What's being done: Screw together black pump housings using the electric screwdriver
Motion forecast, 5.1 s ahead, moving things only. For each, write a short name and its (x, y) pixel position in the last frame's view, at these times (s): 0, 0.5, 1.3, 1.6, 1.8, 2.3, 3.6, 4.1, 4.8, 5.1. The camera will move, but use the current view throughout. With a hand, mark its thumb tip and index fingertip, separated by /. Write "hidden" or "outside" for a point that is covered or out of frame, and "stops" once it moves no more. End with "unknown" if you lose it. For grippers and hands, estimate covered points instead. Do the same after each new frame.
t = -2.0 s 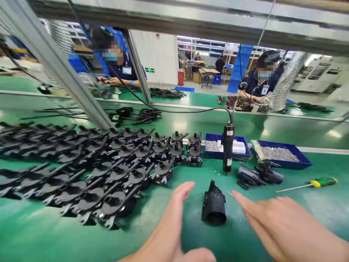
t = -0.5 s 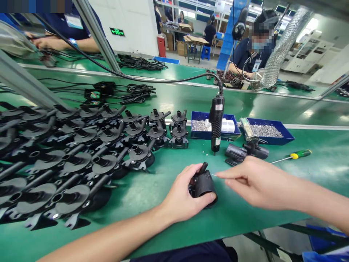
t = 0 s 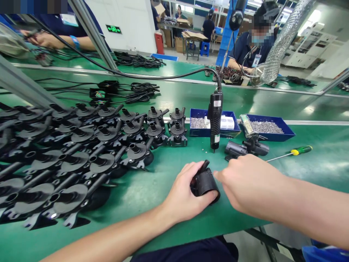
black pump housing: (205, 183) (209, 191) (205, 187) (206, 186) (207, 186) (206, 186) (204, 191) (205, 190) (208, 197) (206, 195)
thin metal pick tool: (214, 172) (215, 174) (216, 177) (213, 180) (217, 185) (214, 180) (224, 173) (214, 185) (208, 186) (228, 171)
left hand: (214, 192)/(209, 165) (216, 194)/(214, 176) (213, 197)/(209, 171) (214, 195)/(211, 174) (216, 194)/(211, 174) (215, 196)/(211, 174) (211, 202)/(207, 178) (212, 203)/(208, 176) (213, 209)/(211, 182) (211, 211)/(209, 178)

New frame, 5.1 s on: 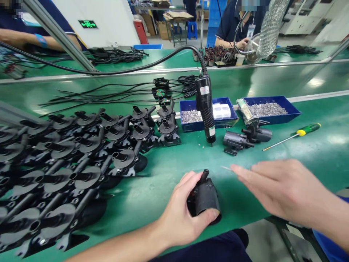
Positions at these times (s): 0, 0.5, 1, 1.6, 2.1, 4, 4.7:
thin metal pick tool: (226, 168) (215, 187) (218, 189) (214, 186) (218, 184) hidden (222, 189)
left hand: (213, 211)/(207, 177) (217, 209)/(212, 180) (212, 208)/(211, 175) (213, 204)/(210, 174) (213, 205)/(208, 176) (217, 203)/(213, 184) (213, 206)/(211, 183)
right hand: (248, 183)/(230, 174) (236, 200)/(220, 187) (238, 205)/(220, 191) (237, 204)/(219, 187) (237, 186)/(228, 187) (210, 180)/(213, 182) (228, 195)/(224, 203)

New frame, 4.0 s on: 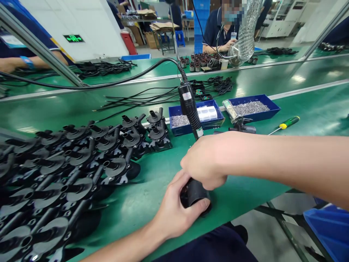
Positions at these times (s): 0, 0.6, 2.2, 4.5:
black pump housing: (196, 194) (193, 192) (185, 180) (194, 192)
thin metal pick tool: hidden (211, 183) hidden (202, 184)
left hand: (207, 198)/(203, 181) (204, 201)/(201, 180) (194, 185)/(183, 165) (198, 200)/(192, 172)
right hand: (199, 177)/(201, 178) (215, 188)/(213, 197) (242, 222)/(230, 200) (210, 187)/(214, 200)

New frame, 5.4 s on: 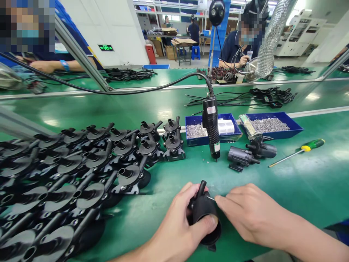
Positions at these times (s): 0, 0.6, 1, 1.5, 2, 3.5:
thin metal pick tool: (212, 199) (214, 202) (215, 206) (217, 205) (216, 205) (219, 205)
left hand: (212, 219)/(203, 189) (214, 217)/(209, 193) (212, 220)/(204, 190) (213, 221)/(206, 192) (213, 220)/(207, 193) (211, 227)/(203, 189)
right hand: (228, 206)/(226, 215) (230, 215)/(220, 220) (227, 214)/(235, 237) (228, 210)/(224, 228) (225, 211)/(229, 235) (243, 220)/(226, 203)

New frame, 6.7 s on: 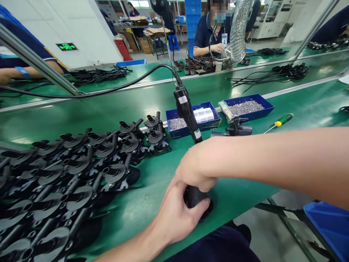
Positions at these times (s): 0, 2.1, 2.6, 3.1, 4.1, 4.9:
black pump housing: (197, 198) (191, 194) (197, 198) (203, 202) (280, 191) (279, 190)
left hand: (203, 197)/(201, 180) (197, 203)/(193, 178) unknown

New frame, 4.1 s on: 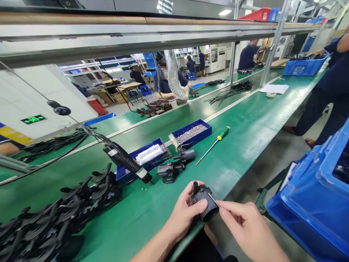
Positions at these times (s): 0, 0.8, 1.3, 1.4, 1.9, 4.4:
black pump housing: (205, 202) (204, 202) (204, 201) (204, 201) (204, 203) (172, 199)
thin metal pick tool: (213, 199) (210, 199) (208, 194) (208, 194) (211, 198) (179, 190)
left hand: (207, 202)/(203, 186) (208, 203)/(205, 188) (206, 199)/(204, 187) (206, 199)/(204, 187) (215, 212)/(205, 195) (169, 197)/(179, 189)
right hand: (222, 208)/(214, 209) (217, 203)/(214, 214) (215, 199)/(215, 217) (215, 199)/(216, 216) (214, 203)/(213, 205) (186, 193)/(178, 198)

